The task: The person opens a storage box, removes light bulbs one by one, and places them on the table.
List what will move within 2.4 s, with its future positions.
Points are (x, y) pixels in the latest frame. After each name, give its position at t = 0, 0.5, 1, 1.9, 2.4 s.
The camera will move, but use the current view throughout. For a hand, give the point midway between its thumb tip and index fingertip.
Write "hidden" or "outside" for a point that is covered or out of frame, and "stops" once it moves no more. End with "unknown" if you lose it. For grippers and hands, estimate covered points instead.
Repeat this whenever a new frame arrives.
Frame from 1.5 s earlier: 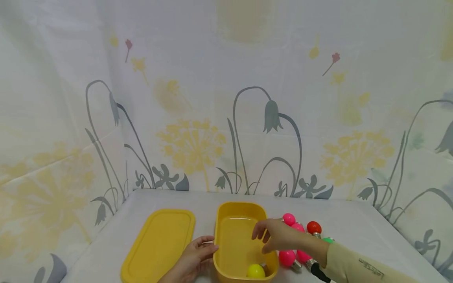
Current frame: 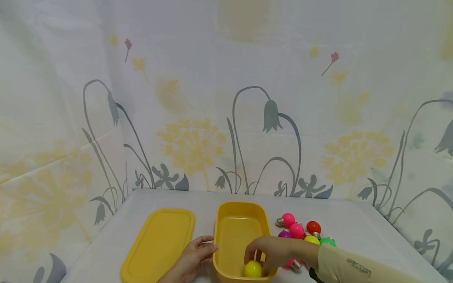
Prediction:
yellow light bulb: (253, 270) (259, 264) (270, 254) (308, 245) (323, 252)
right hand: (255, 267) (260, 261) (272, 251) (308, 245) (322, 249)

